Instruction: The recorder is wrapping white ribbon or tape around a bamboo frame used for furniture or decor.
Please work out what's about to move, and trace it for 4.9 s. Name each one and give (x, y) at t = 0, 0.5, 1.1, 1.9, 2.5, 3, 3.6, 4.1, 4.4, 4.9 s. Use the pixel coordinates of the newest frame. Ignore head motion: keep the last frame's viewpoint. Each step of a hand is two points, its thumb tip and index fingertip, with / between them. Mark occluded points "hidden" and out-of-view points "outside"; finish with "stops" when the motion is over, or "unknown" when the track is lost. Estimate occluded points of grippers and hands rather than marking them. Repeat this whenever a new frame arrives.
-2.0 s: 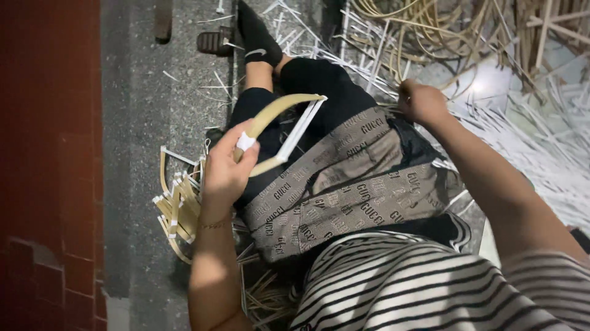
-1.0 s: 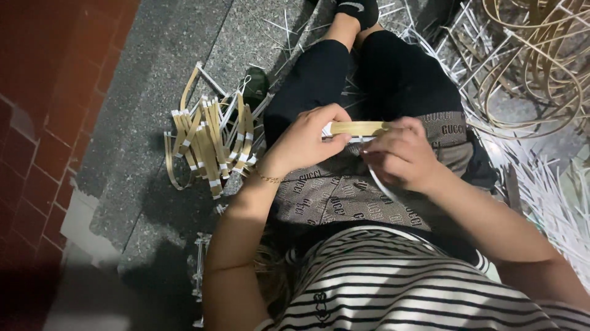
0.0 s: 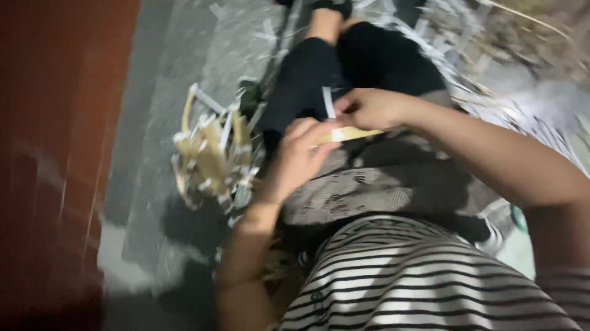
U-shaped bamboo frame with white crossbar: (355, 134) (337, 100) (324, 107) (353, 122) (369, 118) (365, 130) (373, 121) (362, 127) (375, 120) (355, 122)
white binding strip: (328, 103) (322, 137) (306, 144) (348, 147) (389, 201) (323, 68) (385, 134) (367, 71) (378, 173) (345, 79)
left hand: (334, 145)/(332, 127) (291, 113)/(293, 111) (278, 115)/(280, 114) (336, 125)/(338, 129) (345, 129)/(345, 119) (347, 145)/(346, 126) (345, 133)/(345, 123) (345, 139)/(346, 121) (349, 133)/(348, 121) (325, 127)/(333, 110)
right hand: (340, 122)/(342, 126) (549, 249)/outside (558, 269)/outside (346, 133)/(349, 121) (358, 156)/(359, 152) (346, 113)/(351, 117) (357, 170)/(361, 162) (361, 109)/(363, 109) (366, 160)/(355, 155) (354, 100)/(364, 101)

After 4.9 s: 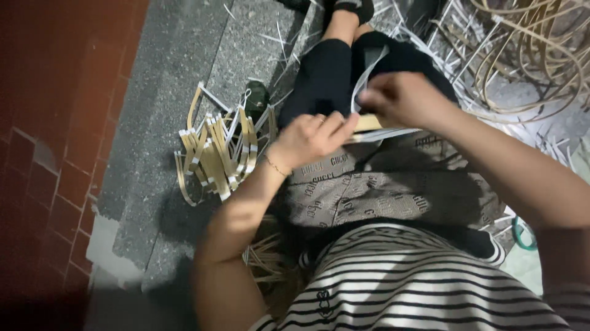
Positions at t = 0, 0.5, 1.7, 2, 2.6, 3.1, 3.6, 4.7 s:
U-shaped bamboo frame with white crossbar: (369, 124) (384, 102) (421, 108) (418, 109) (403, 105) (383, 100) (366, 97) (326, 77)
white binding strip: (362, 81) (361, 108) (363, 106) (361, 113) (363, 112) hidden hidden (374, 117)
left hand: (338, 125)/(348, 109) (331, 108)/(342, 106) (344, 117)/(366, 126) (348, 118)/(367, 121) (350, 118)/(365, 128) (348, 117)/(366, 119) (348, 120)/(362, 118) (361, 111)/(377, 111)
right hand: (369, 103)/(379, 105) (388, 116)/(383, 112) (367, 113)/(371, 107) (361, 118)/(366, 112) (365, 124)/(369, 110) (369, 133)/(368, 118) (369, 129)/(367, 109) (385, 153)/(375, 144)

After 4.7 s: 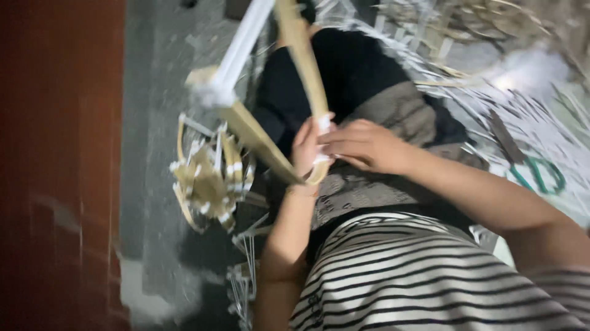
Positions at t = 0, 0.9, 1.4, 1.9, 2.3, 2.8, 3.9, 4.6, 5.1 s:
U-shaped bamboo frame with white crossbar: (272, 101) (324, 76) (300, 88) (402, 83) (395, 88) (352, 42) (287, 82) (303, 112) (278, 107)
white binding strip: (324, 124) (377, 140) (395, 125) hidden hidden hidden hidden hidden hidden
green-handled scissors: (521, 158) (513, 164) (449, 157) (445, 162) (449, 160) (500, 169) (490, 172) stops
left hand: (314, 121)/(329, 117) (362, 112)/(375, 107) (373, 116)/(381, 114) (358, 127)/(356, 108) (365, 111)/(368, 113) (352, 101)/(348, 101) (273, 124)/(265, 104) (279, 132)/(275, 113) (242, 122)/(236, 108)
right hand: (341, 155)/(329, 150) (519, 198)/(524, 166) (429, 182)/(449, 150) (425, 181)/(440, 164) (428, 181)/(448, 162) (469, 183)/(485, 170) (460, 133)/(470, 128) (454, 125)/(458, 123) unknown

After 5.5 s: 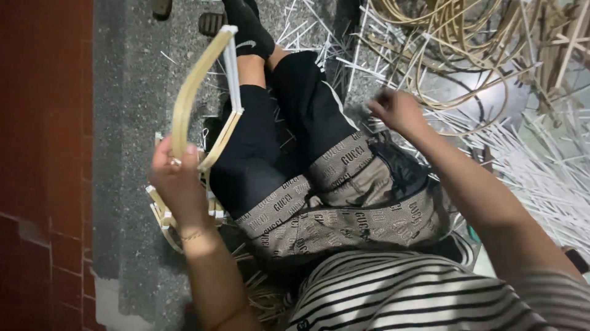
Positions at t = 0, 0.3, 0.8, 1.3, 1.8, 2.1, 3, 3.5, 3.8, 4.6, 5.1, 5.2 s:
U-shaped bamboo frame with white crossbar: (205, 106) (216, 109) (271, 127) (284, 135) (288, 152) (293, 162) (281, 176) (301, 163) (297, 158) (294, 169) (299, 156) (302, 156)
white binding strip: hidden hidden hidden (429, 66) (395, 69) (353, 226) (333, 211) (265, 104) (289, 209) (255, 113) (298, 201) (304, 209)
left hand: (193, 149)/(181, 136) (210, 159)/(197, 147) (249, 155)/(242, 137) (252, 164)/(248, 147) (267, 177)/(263, 159) (282, 181)/(270, 169) (276, 179)/(270, 169) (283, 179)/(277, 165) (280, 171)/(280, 160) (289, 184)/(277, 171) (284, 175)/(281, 163) (286, 173)/(283, 163)
right hand: (373, 108)/(383, 107) (347, 77)/(359, 76) (408, 101)/(414, 100) (435, 85)/(428, 85) (389, 93)/(382, 91) (310, 185)/(308, 190) (287, 173)/(285, 166) (295, 144)/(305, 138) (297, 186)/(284, 195) (271, 145)/(288, 148) (310, 189)/(299, 191) (307, 193)/(292, 199)

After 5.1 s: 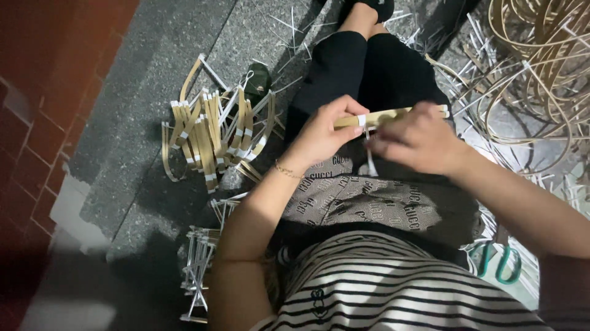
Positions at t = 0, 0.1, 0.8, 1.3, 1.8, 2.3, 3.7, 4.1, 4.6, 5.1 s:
U-shaped bamboo frame with white crossbar: (387, 117) (391, 118) (386, 118) (380, 125) (379, 115) (315, 106) (387, 111) (379, 107) (378, 108) (373, 111)
white binding strip: (370, 156) (373, 166) (367, 133) (372, 95) (347, 75) (373, 121) hidden hidden hidden hidden
left hand: (361, 129)/(365, 116) (363, 128)/(366, 117) (362, 130)/(365, 113) (367, 135)/(364, 119) (338, 104)/(344, 86) (343, 120)/(355, 123) (353, 128)/(364, 128) (353, 129)/(369, 130) stops
right hand: (387, 151)/(379, 146) (381, 153)/(368, 151) (392, 107)/(398, 101) (372, 100)/(379, 107) (425, 66)/(416, 61) (393, 129)/(382, 117) (387, 132)/(381, 116) (385, 135)/(390, 126) (383, 141)/(389, 132) (385, 139)/(385, 119)

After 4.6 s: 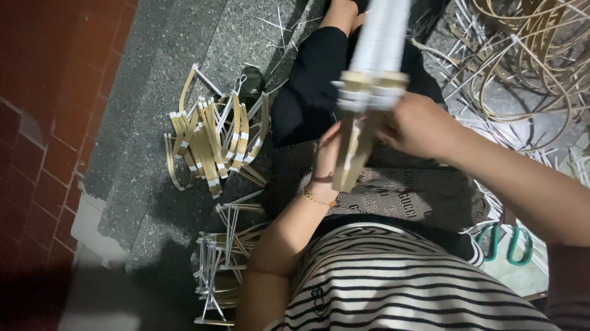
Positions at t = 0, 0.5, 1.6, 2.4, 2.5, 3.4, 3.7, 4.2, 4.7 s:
U-shaped bamboo frame with white crossbar: (367, 101) (362, 104) (388, 113) (351, 105) (349, 105) (377, 122) (375, 123) (364, 118) (353, 115)
white binding strip: hidden hidden hidden (380, 110) (378, 113) hidden hidden hidden (371, 122)
left hand: (346, 124)/(360, 127) (345, 128)/(360, 128) (354, 121)/(366, 125) (348, 127)/(366, 140) (348, 122)/(362, 138) (359, 116)/(371, 128) (359, 117)/(371, 132) (363, 130)/(370, 130) (348, 133)/(364, 139)
right hand: (376, 134)/(381, 123) (375, 131)/(374, 112) (377, 128)/(375, 112) (380, 117)/(382, 110) (378, 119)/(382, 111) (381, 119)/(384, 110) (383, 116)/(380, 112) (382, 117)/(379, 118) (383, 116)/(378, 122)

